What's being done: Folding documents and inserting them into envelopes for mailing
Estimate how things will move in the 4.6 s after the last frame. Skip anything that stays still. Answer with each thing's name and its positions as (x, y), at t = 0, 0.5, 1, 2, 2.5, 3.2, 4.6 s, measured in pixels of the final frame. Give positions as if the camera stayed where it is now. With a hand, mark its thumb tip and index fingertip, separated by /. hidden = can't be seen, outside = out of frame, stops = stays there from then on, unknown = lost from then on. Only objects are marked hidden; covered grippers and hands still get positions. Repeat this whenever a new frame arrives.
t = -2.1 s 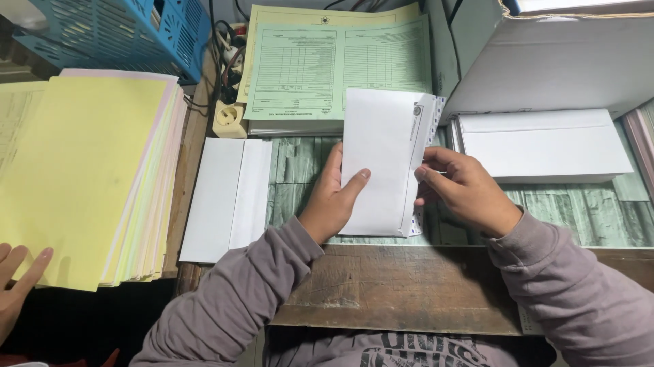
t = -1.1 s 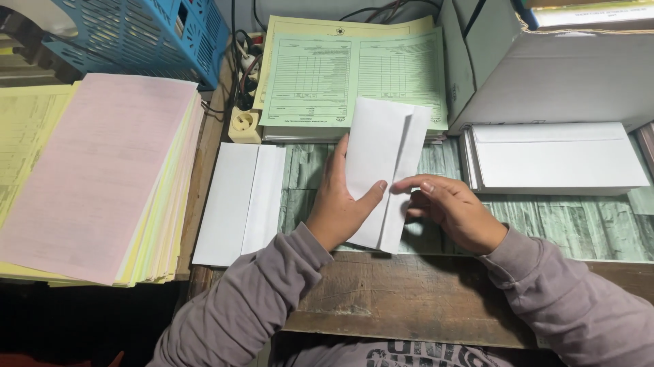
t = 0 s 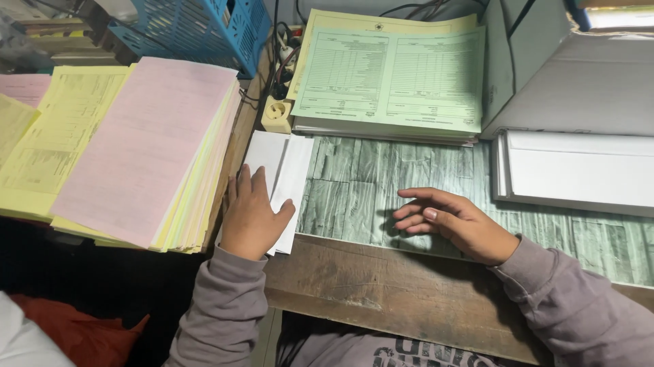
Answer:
green printed form: (388, 77) (388, 77) (388, 77) (433, 170) (433, 217) (406, 211) (398, 218)
left hand: (289, 205)/(260, 172) (415, 201)/(417, 175) (383, 130)/(393, 110) (414, 183)/(431, 162) (336, 161)/(330, 119) (405, 238)/(405, 195) (423, 247)/(414, 183)
right hand: (423, 211)/(398, 193) (417, 221)/(396, 210) (415, 220)/(395, 211) (514, 201)/(553, 137) (538, 193)/(554, 183) (474, 219)/(456, 200) (441, 252)/(428, 229)

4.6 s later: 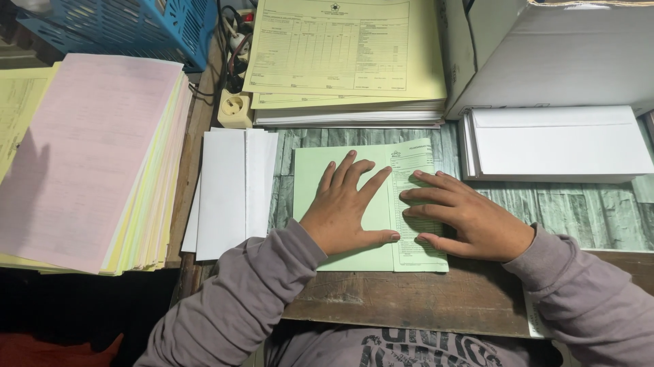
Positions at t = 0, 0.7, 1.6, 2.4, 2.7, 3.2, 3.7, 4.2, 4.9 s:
left hand: (399, 236)/(385, 170) (400, 239)/(387, 172) (399, 238)/(387, 171) (397, 239)/(389, 169) (396, 239)/(389, 170) (396, 239)/(387, 169) (398, 240)/(387, 172) (397, 238)/(386, 169) (398, 234)/(384, 152)
right hand: (417, 238)/(402, 216) (418, 230)/(407, 199) (417, 235)/(408, 196) (429, 240)/(421, 192) (414, 198)/(416, 159) (432, 304)/(430, 254) (414, 201)/(421, 169) (450, 294)/(441, 272) (431, 211)/(453, 149)

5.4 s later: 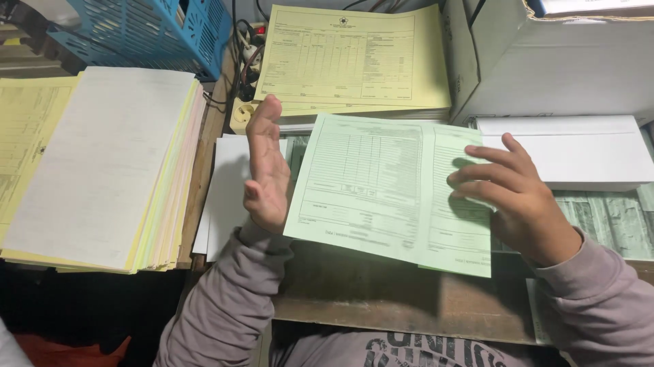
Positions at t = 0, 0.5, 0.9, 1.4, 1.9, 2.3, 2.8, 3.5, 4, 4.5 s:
green printed form: (390, 192) (403, 231) (399, 222) (382, 218) (381, 218) (383, 218) (377, 214) stops
left hand: (251, 183)/(273, 109) (377, 242)/(383, 203) (371, 227)/(360, 212) (373, 216)/(371, 156) (385, 241)/(390, 181) (389, 240)/(386, 173) (379, 238)/(378, 171) (378, 235)/(376, 170) (384, 256)/(374, 169) (381, 262)/(373, 165)
right hand: (463, 198)/(458, 193) (455, 210)/(442, 183) (428, 224)/(411, 205) (408, 232)/(406, 189) (410, 231)/(410, 187) (413, 237)/(417, 189) (410, 238)/(411, 185) (406, 237)/(405, 183) (405, 255)/(410, 173) (417, 296)/(413, 208)

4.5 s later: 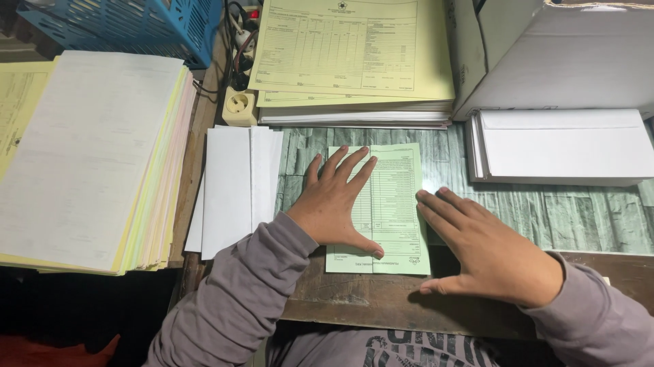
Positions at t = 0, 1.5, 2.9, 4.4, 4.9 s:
green printed form: (377, 209) (378, 210) (380, 209) (378, 207) (432, 129)
left hand: (382, 258)/(374, 157) (382, 262)/(374, 157) (387, 267)/(370, 153) (399, 206)/(371, 144) (333, 158)/(327, 118)
right hand: (419, 293)/(415, 203) (435, 264)/(418, 224) (422, 204)/(435, 141) (424, 200)/(429, 146) (463, 176)/(471, 160)

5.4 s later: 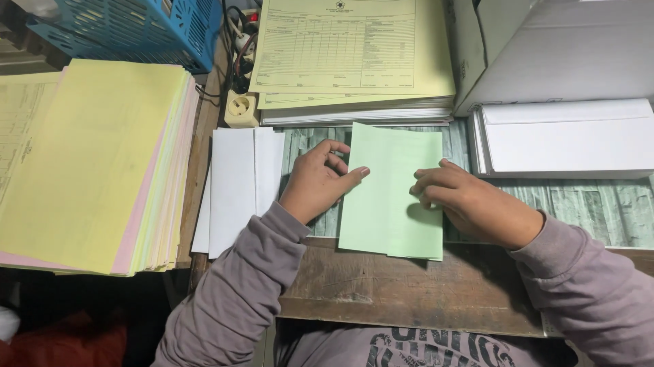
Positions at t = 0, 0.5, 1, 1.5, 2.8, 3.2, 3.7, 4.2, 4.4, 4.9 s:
green printed form: (393, 192) (392, 194) (397, 194) (394, 196) (395, 196) (396, 195) (393, 195) (391, 201) (392, 204) (396, 206)
left hand: (359, 171)/(344, 155) (365, 167)/(373, 168) (393, 211)/(395, 172) (395, 222)/(399, 170) (405, 240)/(405, 172) (399, 239)/(391, 180) (407, 252)/(390, 179) (417, 331)/(392, 229) (422, 351)/(398, 249) (404, 351)/(399, 275)
right hand: (437, 206)/(426, 208) (415, 213)/(403, 189) (423, 219)/(406, 171) (415, 234)/(411, 163) (417, 241)/(405, 169) (410, 195)/(376, 151) (398, 186)/(367, 143) (386, 182)/(358, 146) (376, 182)/(353, 143) (384, 192)/(353, 166)

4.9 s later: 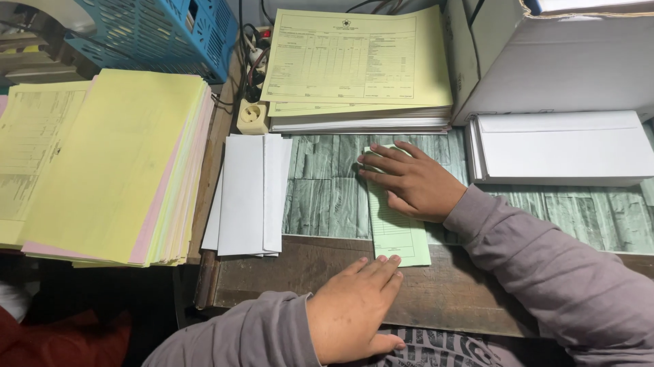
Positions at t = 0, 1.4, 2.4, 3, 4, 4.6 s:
green printed form: (396, 206) (424, 181) (422, 207) (422, 207) (422, 207) (414, 209)
white envelope: (567, 145) (562, 148) (379, 171) (388, 158) (390, 160) (364, 149)
left hand: (404, 347)/(400, 275) (423, 221)/(412, 190) (411, 197)/(405, 188) (370, 174)/(353, 135) (372, 175)/(331, 118) (363, 158)/(310, 117)
right hand: (387, 197)/(358, 171) (581, 181)/(566, 164) (409, 183)/(410, 127) (416, 167)/(406, 148) (418, 172)/(406, 157) (426, 222)/(396, 204)

